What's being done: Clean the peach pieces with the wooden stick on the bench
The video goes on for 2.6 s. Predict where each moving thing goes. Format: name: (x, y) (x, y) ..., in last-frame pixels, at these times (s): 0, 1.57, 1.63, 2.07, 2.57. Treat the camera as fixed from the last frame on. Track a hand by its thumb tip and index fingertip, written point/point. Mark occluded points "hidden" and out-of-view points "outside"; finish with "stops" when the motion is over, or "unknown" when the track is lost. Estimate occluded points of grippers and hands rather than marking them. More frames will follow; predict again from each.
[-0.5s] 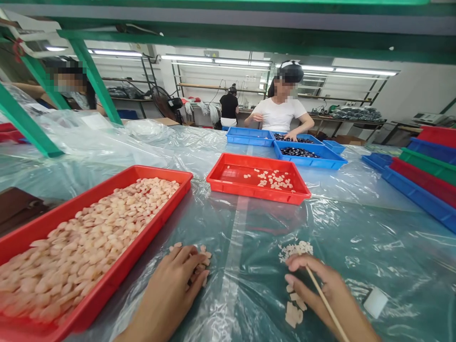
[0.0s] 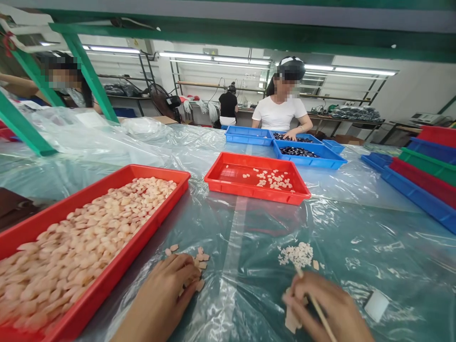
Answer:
left hand: (201, 276)/(200, 288) (254, 321)/(268, 286) (253, 321)/(269, 286) (254, 336)/(275, 307) (253, 338)/(263, 319)

